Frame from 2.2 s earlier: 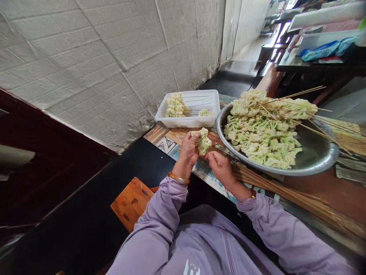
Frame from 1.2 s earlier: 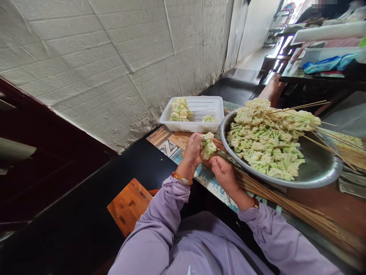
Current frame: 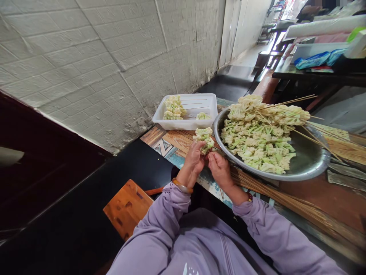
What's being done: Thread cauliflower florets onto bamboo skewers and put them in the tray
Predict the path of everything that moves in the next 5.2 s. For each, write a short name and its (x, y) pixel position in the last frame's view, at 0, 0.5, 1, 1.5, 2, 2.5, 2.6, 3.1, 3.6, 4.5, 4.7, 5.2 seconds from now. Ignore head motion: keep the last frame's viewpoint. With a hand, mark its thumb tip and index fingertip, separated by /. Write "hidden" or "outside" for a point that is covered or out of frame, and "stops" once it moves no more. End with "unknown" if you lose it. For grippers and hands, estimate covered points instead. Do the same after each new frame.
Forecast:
bamboo skewer loaded with cauliflower: (205, 141) (202, 142) (202, 143) (202, 143) (201, 145) (202, 144) (202, 144) (202, 144) (203, 144) (188, 140) (185, 134) (180, 120)
left hand: (208, 141)/(205, 141) (205, 140)/(205, 137) (204, 139)/(202, 138) (202, 137)/(201, 136) (199, 136)/(193, 130) (200, 137)/(194, 131) (201, 137)/(196, 130) (198, 132)/(197, 134) (199, 133)/(198, 135) (187, 133)/(189, 133) (189, 137)/(192, 135) (186, 137)/(186, 140)
right hand: (209, 155)/(207, 162) (208, 155)/(208, 164) (208, 157)/(208, 166) (207, 157)/(207, 165) (205, 158)/(206, 166) (207, 158)/(208, 166) (207, 157)/(208, 166) (206, 157)/(207, 166) (207, 158)/(208, 167) (199, 160)/(198, 161) (193, 156)/(193, 159) (182, 144)/(180, 142)

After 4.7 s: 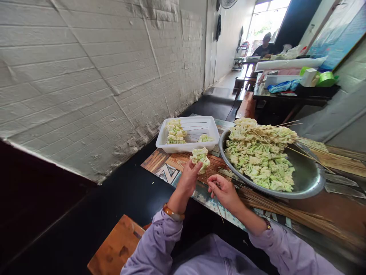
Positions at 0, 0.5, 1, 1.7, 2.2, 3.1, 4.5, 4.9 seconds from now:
bamboo skewer loaded with cauliflower: (201, 161) (191, 148) (195, 122) (175, 125) (175, 121) stops
left hand: (204, 163)/(204, 160) (199, 163)/(199, 165) (188, 126)/(188, 128) (194, 133)/(194, 136) (195, 130)/(194, 129) (219, 176)/(219, 173) (259, 202)/(256, 202) (255, 197)/(250, 198)
right hand: (208, 182)/(208, 185) (194, 169)/(191, 167) (189, 175)/(185, 173) (187, 176)/(184, 175) (187, 175)/(184, 174) (242, 204)/(234, 197) (265, 204)/(260, 200) (262, 200)/(258, 196)

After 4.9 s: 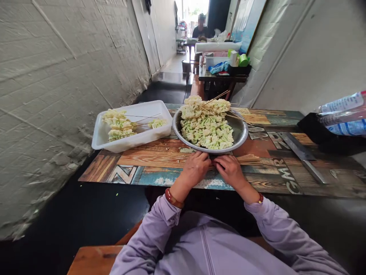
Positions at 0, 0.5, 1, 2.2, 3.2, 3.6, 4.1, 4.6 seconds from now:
thin bamboo skewer: hidden (153, 169) (168, 164) hidden hidden hidden (181, 173) (230, 129)
left hand: (209, 163)/(206, 166) (146, 167)/(147, 170) (165, 163)/(165, 170) (216, 140)/(216, 138) (214, 127)/(217, 118) (213, 139)/(221, 130) (201, 126)/(203, 124) (206, 127)/(209, 127)
right hand: (215, 163)/(212, 162) (215, 164)/(214, 159) (201, 173)/(196, 164) (176, 176)/(173, 174) (180, 174)/(177, 177) (179, 174)/(175, 176) (194, 177)/(185, 181) (231, 126)/(229, 125)

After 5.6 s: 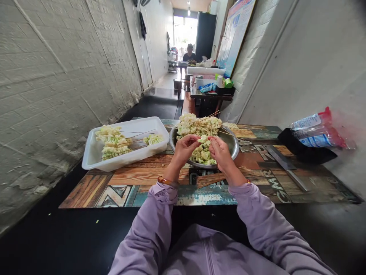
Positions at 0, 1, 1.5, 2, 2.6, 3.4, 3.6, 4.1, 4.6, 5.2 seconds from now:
thin bamboo skewer: (213, 144) (217, 143) (212, 148) (216, 147) (214, 176) (207, 196) (208, 196) stops
small cauliflower floret: (202, 141) (192, 140) (198, 140) (200, 136) (197, 152) (185, 175) (185, 175) (186, 178) (188, 177) (189, 176)
left hand: (202, 142)/(199, 141) (199, 140)/(196, 139) (197, 135)/(198, 134) (200, 134)/(198, 131) (199, 154)/(195, 146) (185, 179)/(183, 168) (185, 179)/(183, 167) (185, 179)/(186, 170) (188, 181)/(188, 170) (191, 182)/(188, 170)
right hand: (210, 139)/(207, 139) (219, 141)/(214, 139) (206, 150)/(201, 138) (213, 146)/(206, 141) (209, 174)/(203, 162) (202, 193)/(193, 179) stops

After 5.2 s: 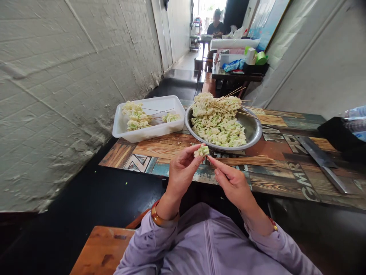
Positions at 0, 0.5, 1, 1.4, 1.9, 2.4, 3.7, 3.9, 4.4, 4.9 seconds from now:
thin bamboo skewer: (221, 176) (221, 178) (220, 178) (220, 179) (224, 179) (223, 179) (243, 175) (243, 175) (239, 175) (225, 179)
small cauliflower floret: (202, 151) (206, 150) (205, 152) (206, 152) (212, 153) (209, 152) (230, 147) (231, 147) (228, 148) (212, 154)
green-stemmed cauliflower floret: hidden hidden hidden hidden hidden hidden hidden (221, 131) (215, 132) (201, 142)
left hand: (204, 157)/(202, 146) (207, 155)/(205, 146) (204, 152)/(207, 151) (208, 153)/(209, 152) (215, 155)/(214, 147) (214, 154)/(214, 150) (224, 139)/(223, 137) (222, 134)/(224, 132) (219, 138)/(214, 125) (202, 142)/(199, 139)
right hand: (215, 171)/(207, 157) (216, 167)/(208, 154) (215, 170)/(208, 161) (215, 166)/(209, 169) (216, 161)/(212, 167) (215, 165)/(210, 162) (237, 152)/(230, 156) (237, 152)/(229, 156) (233, 154)/(227, 158) (218, 159)/(213, 163)

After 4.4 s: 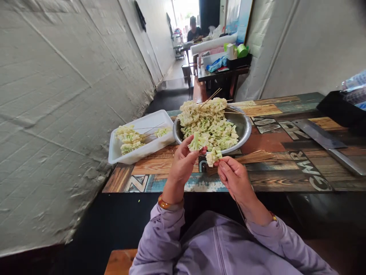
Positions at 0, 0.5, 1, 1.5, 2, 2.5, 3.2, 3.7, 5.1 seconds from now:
thin bamboo skewer: (229, 183) (216, 190) (212, 194) (212, 195) (210, 197) (208, 197) (211, 193) (214, 190) (212, 191)
small cauliflower floret: (214, 157) (199, 165) (195, 169) (195, 172) (192, 175) (190, 175) (193, 170) (197, 168) (194, 171)
green-stemmed cauliflower floret: (197, 143) (186, 156) (187, 156) (184, 162) (179, 164) (178, 164) (187, 159) (195, 159) (191, 156)
left hand: (201, 149)/(196, 136) (187, 156)/(185, 153) (183, 161)/(182, 157) (178, 164)/(178, 160) (179, 166)/(175, 159) (178, 168)/(176, 150) (184, 165)/(179, 158) (186, 163)/(190, 163) (184, 162)/(185, 163)
right hand: (219, 162)/(215, 166) (205, 170)/(202, 175) (199, 175)/(198, 179) (198, 177)/(198, 181) (197, 181)/(196, 184) (195, 181)/(193, 185) (198, 178)/(195, 181) (202, 175)/(200, 178) (200, 177)/(197, 179)

